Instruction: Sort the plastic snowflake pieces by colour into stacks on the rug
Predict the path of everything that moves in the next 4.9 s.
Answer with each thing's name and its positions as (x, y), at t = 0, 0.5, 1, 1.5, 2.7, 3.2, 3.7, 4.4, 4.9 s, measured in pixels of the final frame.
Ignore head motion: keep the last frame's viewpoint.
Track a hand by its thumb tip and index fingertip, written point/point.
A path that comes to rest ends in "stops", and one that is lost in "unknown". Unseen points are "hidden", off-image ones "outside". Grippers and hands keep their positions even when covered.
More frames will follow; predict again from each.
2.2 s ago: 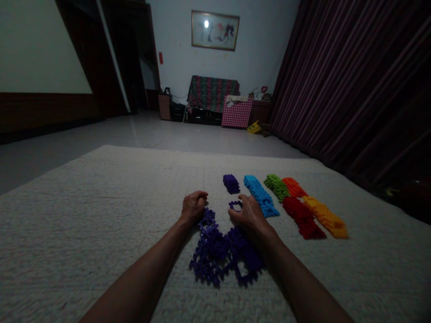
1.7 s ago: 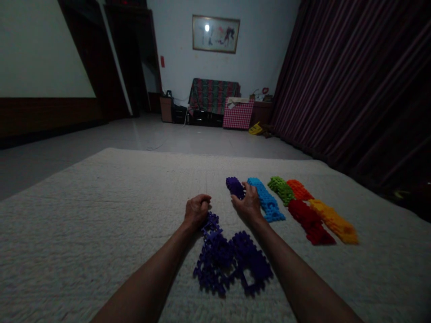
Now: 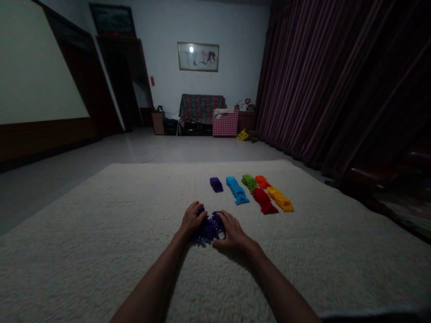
pile of purple snowflake pieces: (208, 229) (206, 226) (205, 220) (200, 223) (203, 219) stops
purple snowflake piece: hidden hidden hidden hidden hidden hidden (222, 208) (221, 195) (217, 189)
left hand: (204, 211)/(204, 205) (203, 208)/(204, 204) (204, 199)/(206, 196) stops
right hand: (216, 244)/(217, 213) (209, 239)/(210, 213) (210, 230)/(209, 205) (205, 235)/(203, 213) (222, 213)/(218, 202) (220, 205)/(222, 193) (221, 210)/(218, 200) (222, 200)/(218, 191) (219, 194)/(214, 184)

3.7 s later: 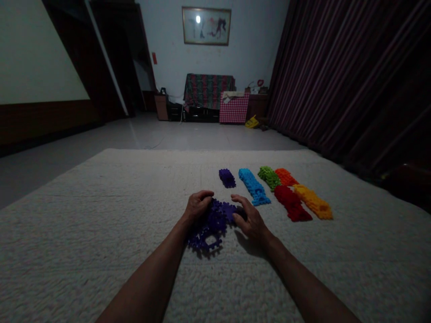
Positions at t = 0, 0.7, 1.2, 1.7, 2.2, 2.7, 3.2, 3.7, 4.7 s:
purple snowflake piece: (238, 214) (236, 195) (229, 184) (230, 183) (231, 186) hidden hidden hidden hidden
left hand: (210, 198)/(215, 195) (211, 198)/(215, 195) (210, 198)/(214, 195) (210, 199)/(214, 195) (209, 198)/(214, 194) (205, 204)/(212, 198) stops
right hand: (236, 215)/(231, 202) (236, 201)/(231, 189) (230, 190)/(225, 179) (231, 189)/(226, 177) (233, 202)/(229, 194) (229, 216)/(226, 203) (223, 214)/(221, 202) (222, 214)/(220, 202) (228, 209)/(226, 197)

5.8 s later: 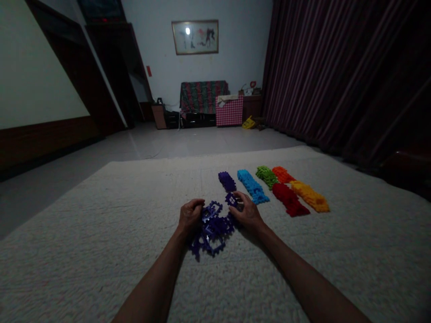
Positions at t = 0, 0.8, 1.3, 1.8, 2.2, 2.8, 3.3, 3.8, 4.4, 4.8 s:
purple snowflake piece: (232, 200) (237, 200) (234, 184) (233, 187) (232, 188) (230, 187) (229, 187) (232, 190) hidden hidden
left hand: (201, 205)/(206, 202) (201, 206)/(206, 203) (201, 205)/(206, 202) (201, 205)/(206, 202) (201, 205)/(206, 202) (201, 205)/(207, 202) (200, 206)/(207, 202) (200, 211)/(201, 203) (208, 236)/(202, 216) (208, 233)/(209, 215)
right hand: (231, 206)/(232, 194) (232, 204)/(236, 192) (229, 187)/(235, 179) (228, 189)/(234, 182) (228, 189)/(234, 182) (224, 190)/(234, 178) (227, 189)/(233, 179) (229, 211)/(233, 200) (216, 257)/(223, 213) (210, 251)/(208, 213)

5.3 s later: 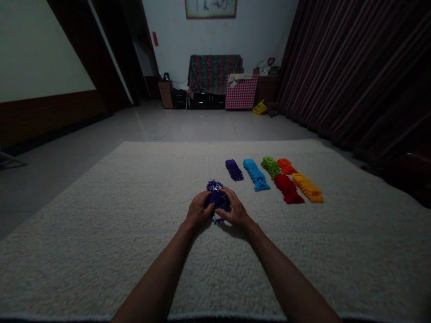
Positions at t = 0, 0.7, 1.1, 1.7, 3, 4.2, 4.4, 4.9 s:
purple square snowflake piece: hidden hidden (228, 195) (231, 195) (241, 194) (238, 176) stops
left hand: (212, 203)/(212, 192) (212, 194)/(214, 188) stops
right hand: (217, 210)/(219, 190) (221, 200)/(223, 189) (227, 197)/(224, 193) (235, 201)/(227, 190) (237, 196)/(243, 187) (236, 178)/(241, 169) (236, 177)/(238, 170) (219, 193)/(220, 184)

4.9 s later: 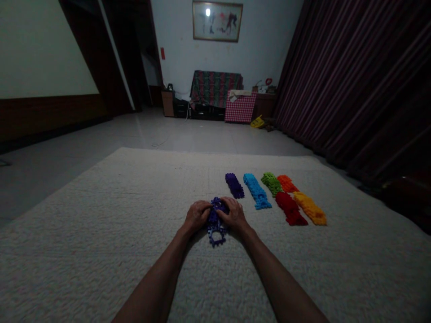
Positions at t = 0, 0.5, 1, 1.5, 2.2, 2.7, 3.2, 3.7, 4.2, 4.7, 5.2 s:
purple square snowflake piece: (223, 207) (235, 202) (237, 204) (237, 204) (241, 196) (240, 195) (239, 199) hidden hidden hidden hidden
right hand: (218, 210)/(219, 199) (235, 206)/(235, 197) (233, 206)/(239, 197) (237, 207)/(238, 198) (237, 198)/(243, 189) (239, 197)/(243, 189) (226, 222)/(226, 212) (222, 231)/(222, 219) (227, 227)/(229, 211) (229, 222)/(235, 209) (226, 223)/(235, 211)

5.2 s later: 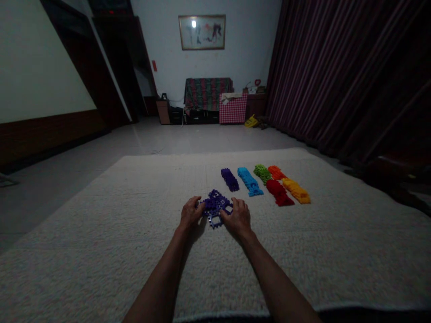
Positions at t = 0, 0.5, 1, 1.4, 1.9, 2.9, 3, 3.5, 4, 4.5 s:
purple square snowflake piece: (228, 209) (229, 208) (237, 203) (234, 187) (234, 186) (234, 187) hidden hidden hidden hidden
purple snowflake piece: (209, 205) (209, 205) (209, 205) (209, 205) (209, 205) (209, 205) (209, 204) (212, 204) (233, 201) (235, 202)
right hand: (223, 209)/(230, 198) (229, 212)/(227, 201) (235, 206)/(240, 197) (235, 192)/(236, 179) (234, 191)/(235, 180) (216, 202)/(212, 194) (213, 207)/(208, 197) (212, 209)/(206, 199) (234, 204)/(227, 191) (230, 202)/(233, 194)

